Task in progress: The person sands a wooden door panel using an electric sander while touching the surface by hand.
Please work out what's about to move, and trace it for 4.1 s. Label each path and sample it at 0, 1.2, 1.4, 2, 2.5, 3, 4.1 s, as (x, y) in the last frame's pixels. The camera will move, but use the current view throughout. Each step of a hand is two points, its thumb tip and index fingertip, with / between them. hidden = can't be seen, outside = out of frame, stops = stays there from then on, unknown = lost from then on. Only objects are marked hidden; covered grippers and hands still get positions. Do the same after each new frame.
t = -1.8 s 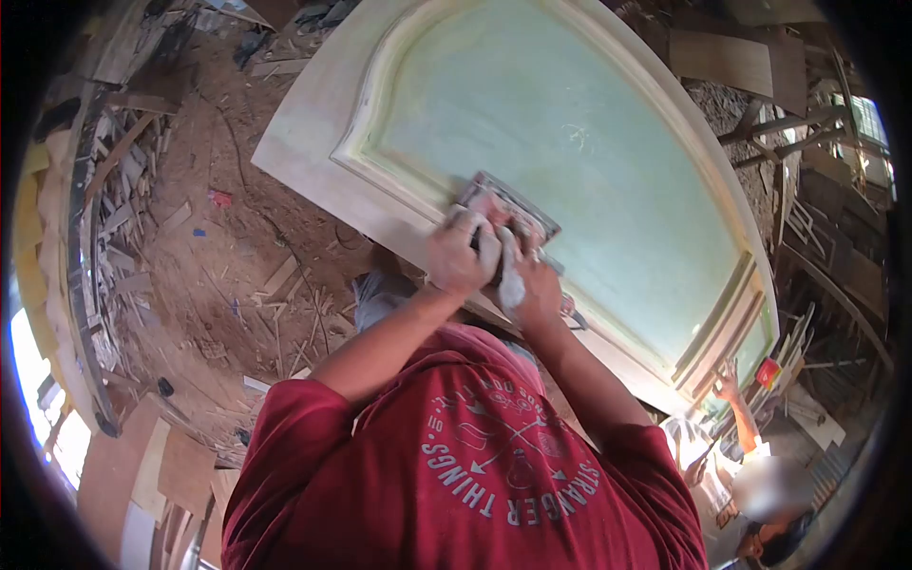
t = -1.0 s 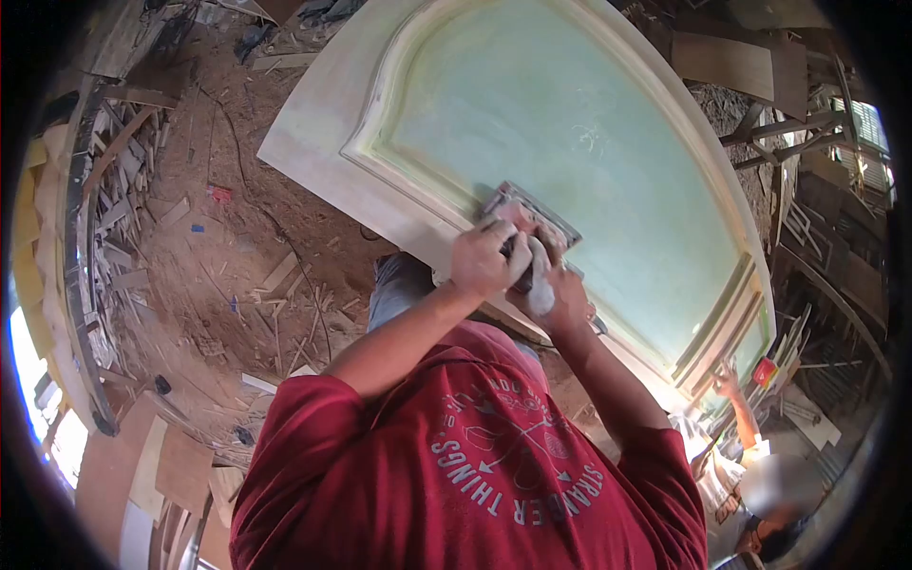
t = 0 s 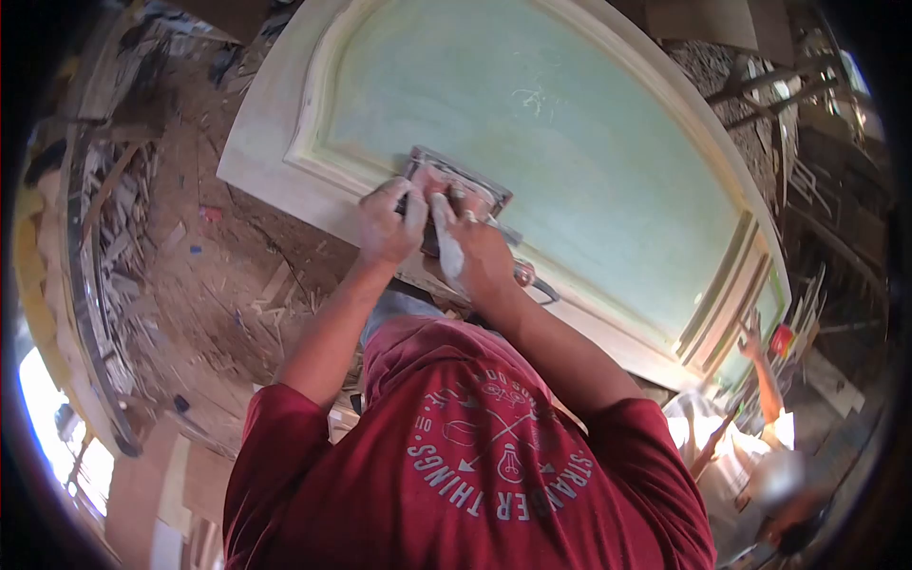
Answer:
red electric sheet sander: (456, 195) (513, 232) (471, 208) (435, 181) (561, 251) (626, 298) (537, 238)
left hand: (415, 189)/(414, 195) (506, 234)/(504, 234) (457, 208)/(460, 206) (382, 161)/(381, 169) (536, 246)/(531, 246) (638, 309)/(631, 303) (492, 228)/(484, 235)
right hand: (436, 256)/(438, 195) (512, 297)/(523, 237) (468, 273)/(480, 210) (395, 238)/(400, 179) (537, 302)/(551, 248) (610, 344)/(626, 299) (519, 277)/(517, 248)

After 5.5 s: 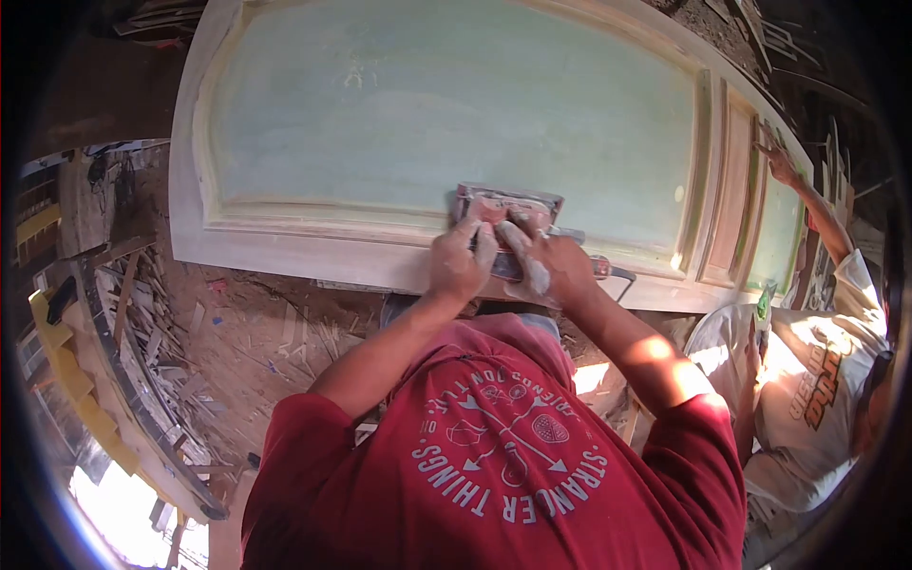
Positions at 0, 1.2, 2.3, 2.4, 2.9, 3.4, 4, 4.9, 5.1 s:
red electric sheet sander: (509, 219) (522, 220) (661, 249) (661, 249) (650, 246) (587, 229) (647, 240) (647, 241) (610, 231)
left hand: (486, 226)/(486, 224) (499, 269)/(514, 198) (666, 283)/(665, 241) (665, 284)/(665, 249) (650, 281)/(651, 241) (581, 283)/(572, 216) (649, 284)/(639, 229) (645, 280)/(643, 236) (608, 265)/(605, 208)
right hand: (512, 281)/(504, 225) (514, 271)/(515, 223) (657, 295)/(674, 243) (660, 295)/(675, 242) (644, 291)/(660, 239) (579, 270)/(585, 234) (645, 280)/(653, 235) (641, 286)/(652, 239) (598, 254)/(603, 221)

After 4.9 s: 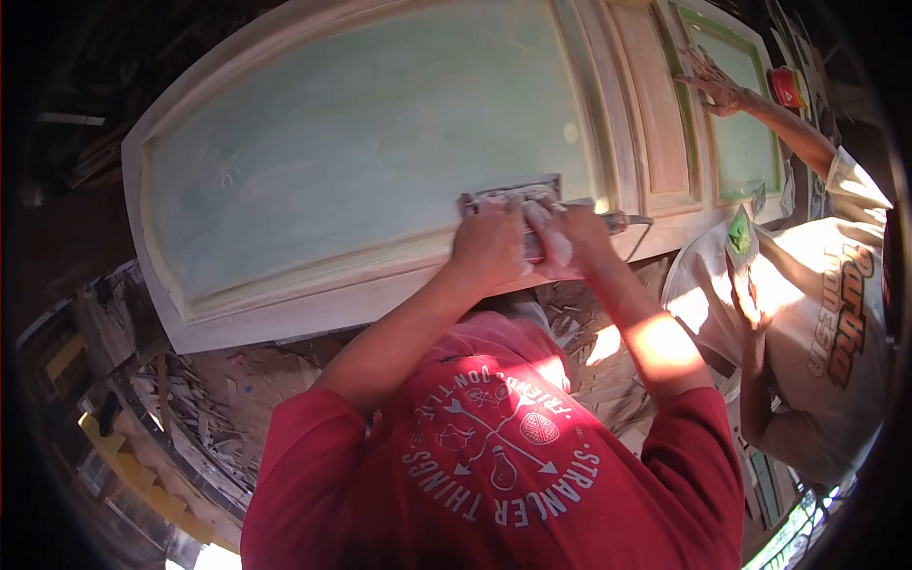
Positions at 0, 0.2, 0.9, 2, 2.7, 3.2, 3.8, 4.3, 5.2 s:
red electric sheet sander: (516, 212) (451, 225) (423, 192) (574, 211) (576, 209) (570, 200) (561, 200) (562, 199) (565, 207)
left hand: (526, 259)/(509, 208) (458, 263)/(428, 204) (414, 228)/(403, 167) (588, 273)/(557, 223) (572, 272)/(548, 255) (562, 273)/(539, 251) (552, 273)/(532, 250) (557, 268)/(535, 245) (553, 282)/(537, 244)
right hand: (529, 265)/(524, 206) (450, 253)/(445, 215) (534, 230)/(545, 217) (602, 201)/(605, 206) (595, 201)/(599, 213) (581, 198)/(586, 208) (563, 202)/(569, 208) (565, 202)/(571, 204) (575, 222)/(586, 235)

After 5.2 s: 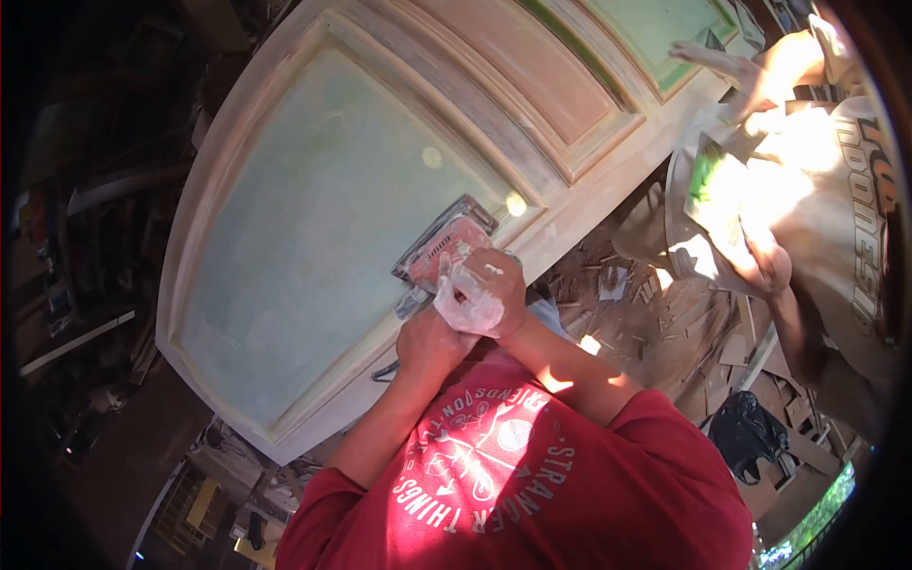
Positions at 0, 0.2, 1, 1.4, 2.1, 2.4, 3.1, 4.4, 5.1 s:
red electric sheet sander: (447, 251) (455, 244) (450, 257) (457, 249) (429, 277) (448, 254) (400, 301) (416, 288) (304, 396)
left hand: (487, 325)/(456, 292) (499, 318)/(469, 289) (495, 335)/(469, 301) (497, 327)/(478, 300) (464, 356)/(436, 307) (492, 336)/(468, 300) (440, 372)/(423, 354) (468, 354)/(453, 350) (344, 435)/(336, 421)
right hand: (447, 278)/(463, 288) (461, 269)/(477, 279) (469, 288)/(484, 299) (475, 278)/(488, 289) (436, 320)/(455, 330) (465, 291)/(477, 295) (405, 339)/(400, 327) (425, 310)/(443, 323) (303, 419)/(304, 420)

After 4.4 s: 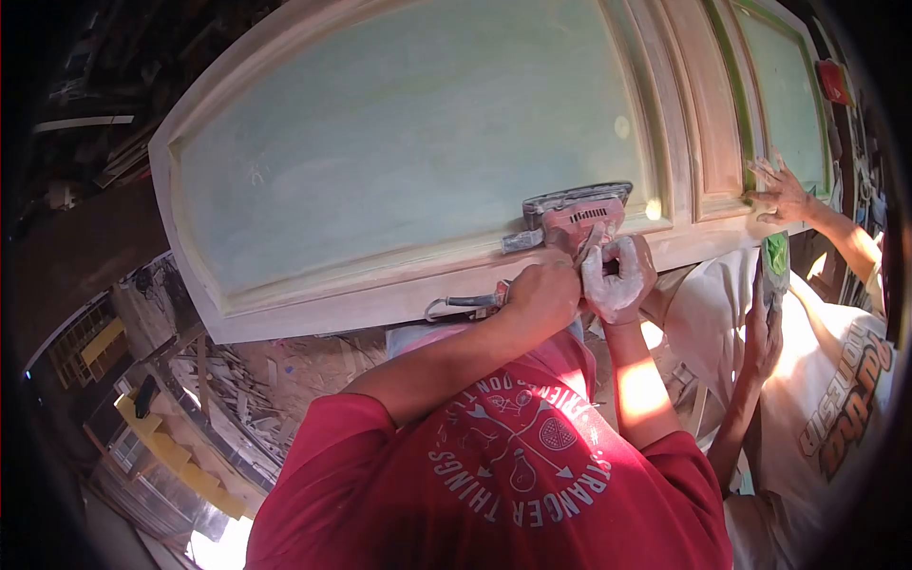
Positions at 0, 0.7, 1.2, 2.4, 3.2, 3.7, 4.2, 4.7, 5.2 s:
red electric sheet sander: (580, 219) (356, 267) (406, 254) (396, 257) (249, 296) (264, 289) (265, 288) (269, 290) (220, 304)
left hand: (575, 303)/(560, 294) (367, 334)/(363, 314) (415, 326)/(409, 311) (411, 327)/(400, 319) (264, 347)/(261, 329) (277, 345)/(273, 322) (277, 346)/(272, 325) (287, 347)/(280, 329) (239, 348)/(238, 330)
right hand: (598, 242)/(610, 261) (346, 293)/(351, 294) (402, 280)/(411, 287) (395, 281)/(407, 293) (238, 319)/(240, 310) (247, 318)/(248, 308) (245, 320)/(246, 310) (259, 314)/(261, 308) (212, 324)/(213, 322)

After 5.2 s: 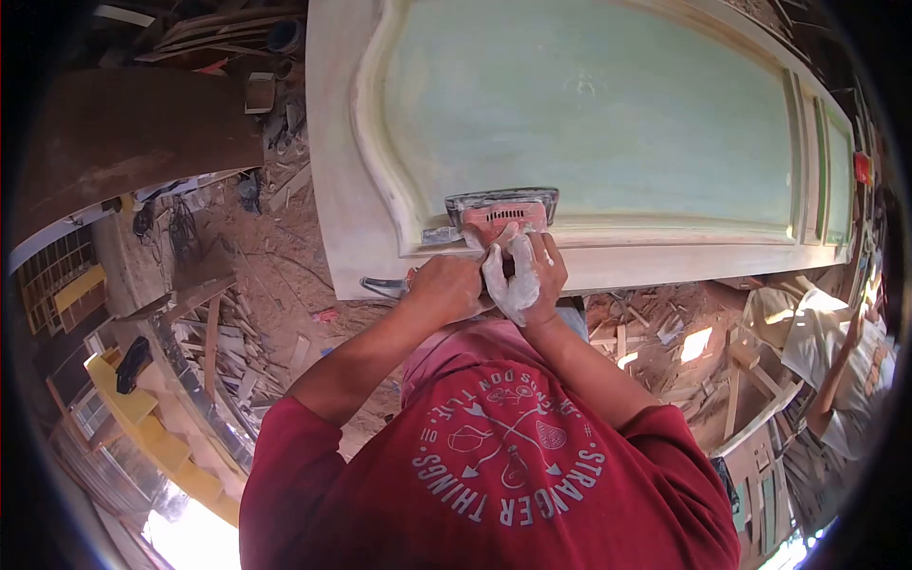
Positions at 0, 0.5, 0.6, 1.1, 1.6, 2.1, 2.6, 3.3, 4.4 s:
red electric sheet sander: (502, 219) (477, 221) (463, 220) (463, 220) (471, 218) (566, 217) (521, 213) (540, 211) (600, 208)
left hand: (497, 298)/(486, 271) (477, 300)/(459, 284) (464, 298)/(445, 284) (459, 300)/(442, 283) (462, 299)/(457, 271) (559, 293)/(544, 284) (513, 296)/(496, 277) (525, 294)/(504, 273) (583, 278)/(567, 266)
right hand: (497, 246)/(511, 243) (473, 248)/(483, 247) (458, 245)/(469, 247) (457, 247)/(467, 233) (465, 245)/(477, 228) (576, 237)/(588, 249) (526, 225)/(536, 234) (539, 227)/(550, 226) (608, 218)/(619, 215)

